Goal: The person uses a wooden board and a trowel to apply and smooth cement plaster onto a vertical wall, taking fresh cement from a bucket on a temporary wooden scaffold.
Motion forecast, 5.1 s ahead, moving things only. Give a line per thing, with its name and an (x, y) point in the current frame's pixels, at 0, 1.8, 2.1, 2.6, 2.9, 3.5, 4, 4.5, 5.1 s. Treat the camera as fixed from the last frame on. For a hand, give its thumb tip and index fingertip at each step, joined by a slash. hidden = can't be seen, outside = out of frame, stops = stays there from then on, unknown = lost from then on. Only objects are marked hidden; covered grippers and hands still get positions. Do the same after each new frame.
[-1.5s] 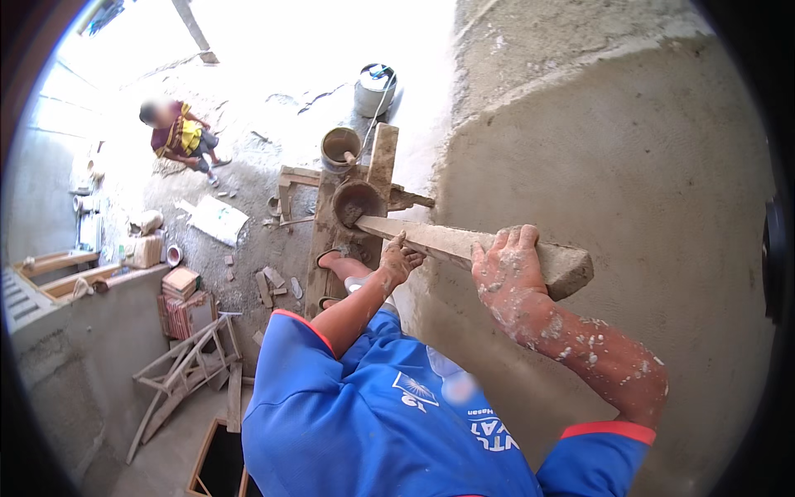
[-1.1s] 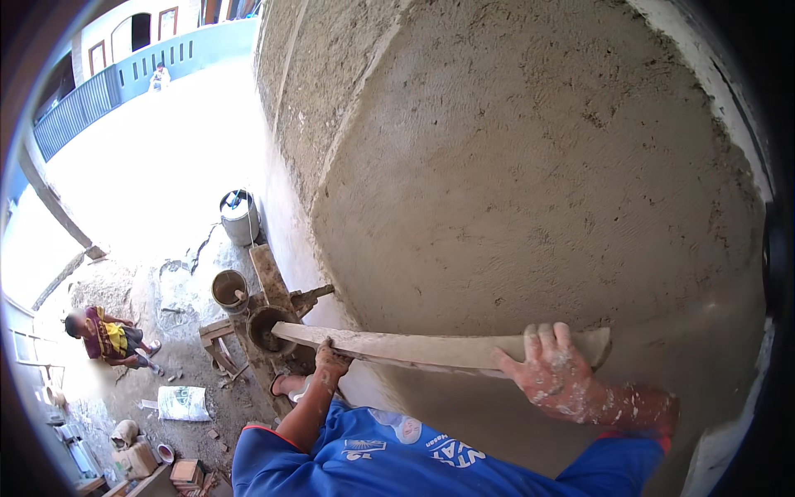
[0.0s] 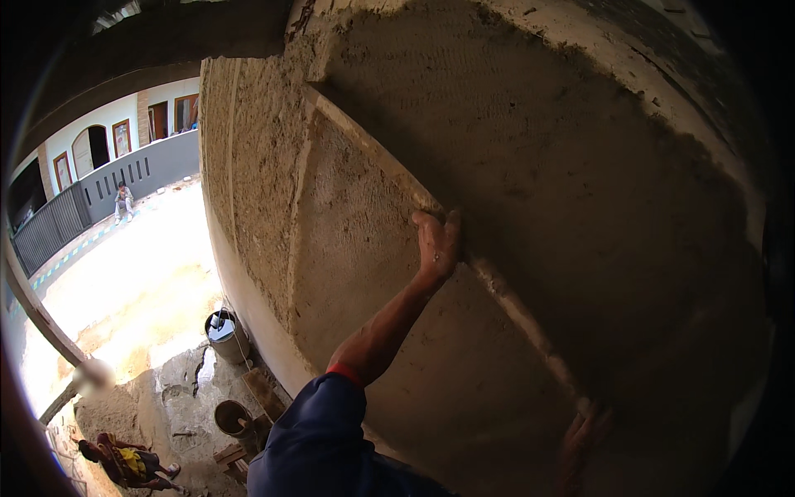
long wooden screed board: (470, 252) (588, 178) (634, 117) (514, 259) (440, 310) (388, 397) (407, 465) (350, 455) (253, 461)
left hand: (454, 212)/(435, 217) (470, 71)/(469, 90) (474, 15)/(473, 17) (431, 171)/(434, 184) (395, 256)/(394, 262) (365, 378)/(361, 383) (346, 447)/(350, 448) (313, 439)/(320, 441) (310, 467)/(267, 451)
right hand: (583, 419)/(599, 401) (688, 313)/(701, 278) (722, 251)/(732, 210) (616, 384)/(625, 356) (540, 423)/(543, 404) (540, 476)/(545, 459) (594, 442)/(583, 425) (546, 435)/(518, 422) (285, 454)/(274, 424)

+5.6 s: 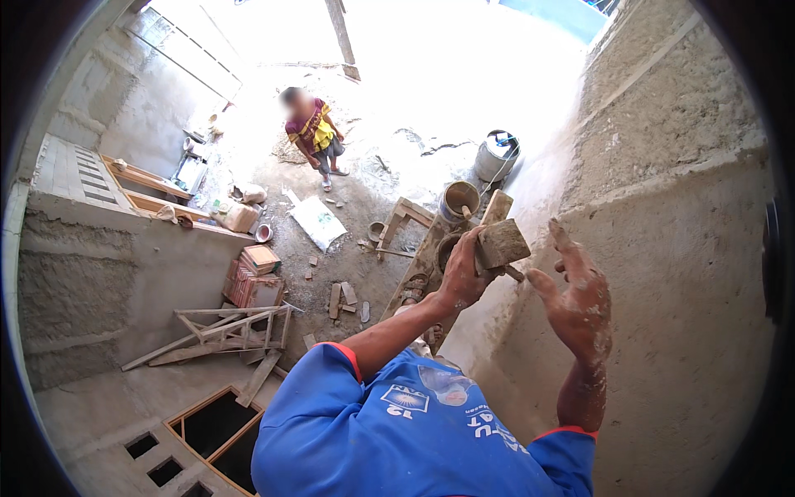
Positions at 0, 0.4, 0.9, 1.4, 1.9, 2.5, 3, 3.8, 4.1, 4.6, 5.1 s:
long wooden screed board: (494, 246) (469, 247) (445, 241) (443, 228) (444, 224) (442, 217) (453, 226) (474, 210) (473, 204) (476, 189) (544, 130)
steel trowel with wooden handle: (466, 210) (466, 210) (466, 210) (466, 210) (471, 205) (510, 213) (486, 254) (479, 264) (468, 275) (493, 253) (559, 155)
left hand: (499, 269)/(481, 227) (475, 269)/(460, 229) (437, 265)/(421, 228) (419, 267)/(398, 236) (404, 250)/(388, 233) (447, 236)/(436, 219) (449, 246)/(450, 238) (461, 213)/(434, 183) (463, 166)/(419, 141) (450, 137)/(414, 122) (572, 163)/(524, 126)
right hand: (536, 274)/(556, 225) (593, 289)/(595, 254) (491, 319)/(493, 311) (466, 217)/(476, 212) (469, 208)/(472, 215) (524, 268)/(521, 250) (482, 312)/(490, 285) (471, 310)/(478, 288) (463, 309)/(466, 295) (479, 284)/(483, 270) (505, 216)/(526, 197)

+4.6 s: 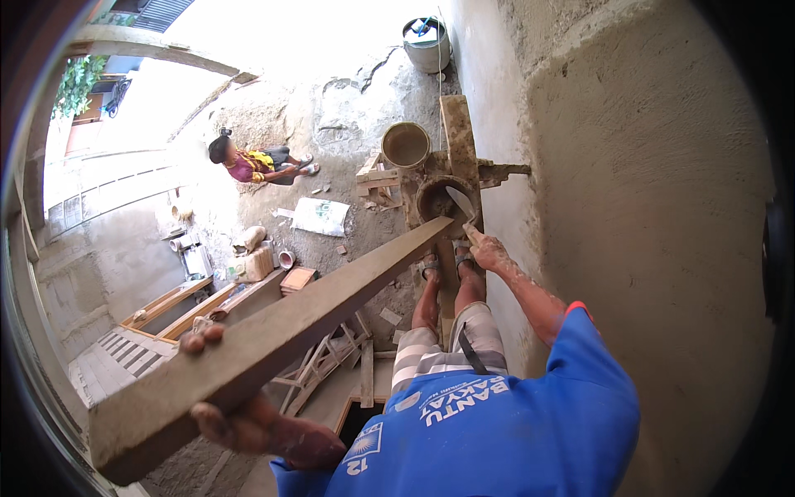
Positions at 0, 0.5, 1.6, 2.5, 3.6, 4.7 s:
long wooden screed board: (317, 313) (295, 178) (276, 317) (280, 422) outside (600, 2)
steel trowel with wooden handle: (463, 209) (414, 125) (458, 442) (446, 261) (550, 316) (554, 353)
left hand: (197, 416)/(181, 346) (403, 245)/(254, 217) (289, 445)/(177, 286) unknown
right hand: (469, 249)/(466, 228) (409, 256)/(425, 202) (480, 429)/(496, 401) (449, 278)/(450, 254) (527, 336)/(535, 328) (527, 370)/(533, 365)

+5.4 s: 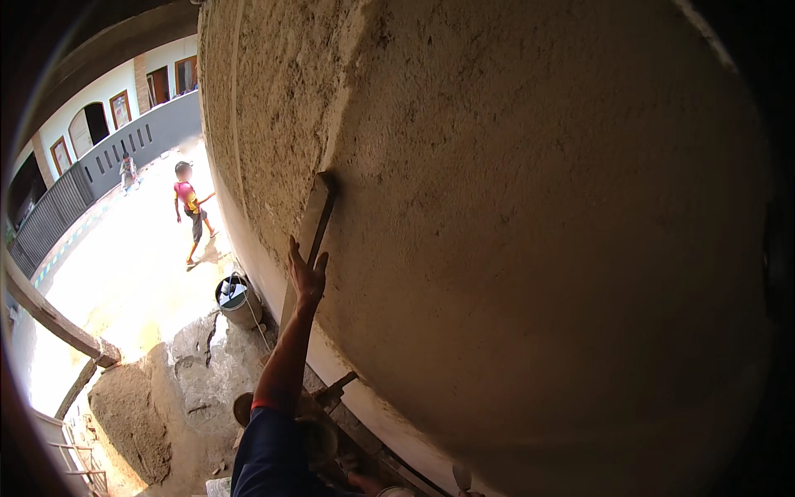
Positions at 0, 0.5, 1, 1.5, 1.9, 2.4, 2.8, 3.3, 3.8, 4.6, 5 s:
long wooden screed board: (311, 234) (299, 288) (299, 288) (299, 288) (299, 288) (299, 288) (309, 262) (305, 293) (411, 412) outside outside
steel trowel with wooden handle: (462, 480) (445, 451) (436, 466) (465, 482) outside (468, 492) outside outside outside outside outside
left hand: (329, 260)/(293, 241) (305, 478)/(298, 477) outside outside outside (321, 366)/(300, 349) (320, 246)/(291, 219) (321, 279)/(300, 263) (432, 435)/(431, 396) outside outside
right hand: (456, 492)/(463, 484) (446, 475)/(456, 462) (438, 488)/(444, 475) outside/(475, 489) outside outside outside outside outside outside outside

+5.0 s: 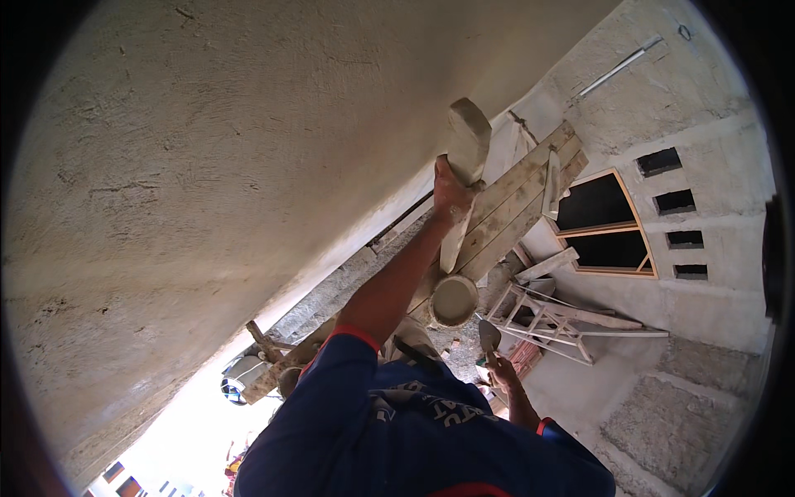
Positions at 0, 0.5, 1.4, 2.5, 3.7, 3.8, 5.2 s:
long wooden screed board: (463, 180) (423, 163) (464, 191) hidden hidden hidden hidden
steel trowel with wooden handle: (489, 340) (487, 337) (457, 323) (431, 326) (376, 293) (371, 291) (277, 344)
cement-crusted red bucket: (292, 380) (292, 380) (292, 380) (292, 380) (292, 380) (292, 380) (323, 405)
bucket full of smooth wet mortar: (453, 301) (453, 301) (453, 301) (453, 301) (400, 293) (395, 288) (300, 350)
left hand: (479, 184)/(447, 158) (446, 151)/(415, 128) (312, 415)/(305, 418) (285, 430)/(277, 429) (328, 429)/(326, 428) (329, 424)/(328, 423) (353, 404)/(352, 403)
right hand: (485, 366)/(485, 365) (490, 366)/(492, 366) (464, 348)/(469, 347) (440, 345)/(434, 333) (403, 305)/(405, 296) (399, 301)/(401, 292) (296, 352)/(297, 347)

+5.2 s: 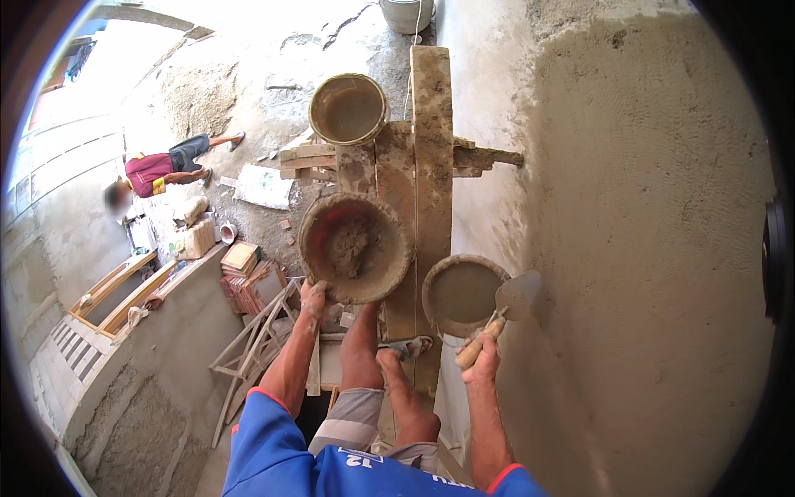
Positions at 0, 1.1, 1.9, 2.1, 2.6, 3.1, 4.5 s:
steel trowel with wooden handle: (509, 304) (479, 217) (444, 165) (439, 151) (447, 150) (461, 175) (351, 325)
cement-crusted red bucket: (354, 247) (315, 299) (303, 287) (305, 287) (308, 281) (309, 268) (346, 315)
bucket full of smooth wet mortar: (466, 296) (382, 196) stops
left hand: (327, 282)/(327, 271) (300, 340)/(294, 329) (291, 332)/(283, 320) (292, 330)/(283, 320) (298, 329)/(290, 318) (295, 316)/(284, 307) (332, 379)/(312, 353)
right hand: (481, 335)/(483, 331) (467, 259)/(475, 252) (426, 191)/(434, 193) (422, 181)/(434, 179) (446, 203)/(450, 189) (474, 238)/(477, 215) (399, 360)/(388, 331)

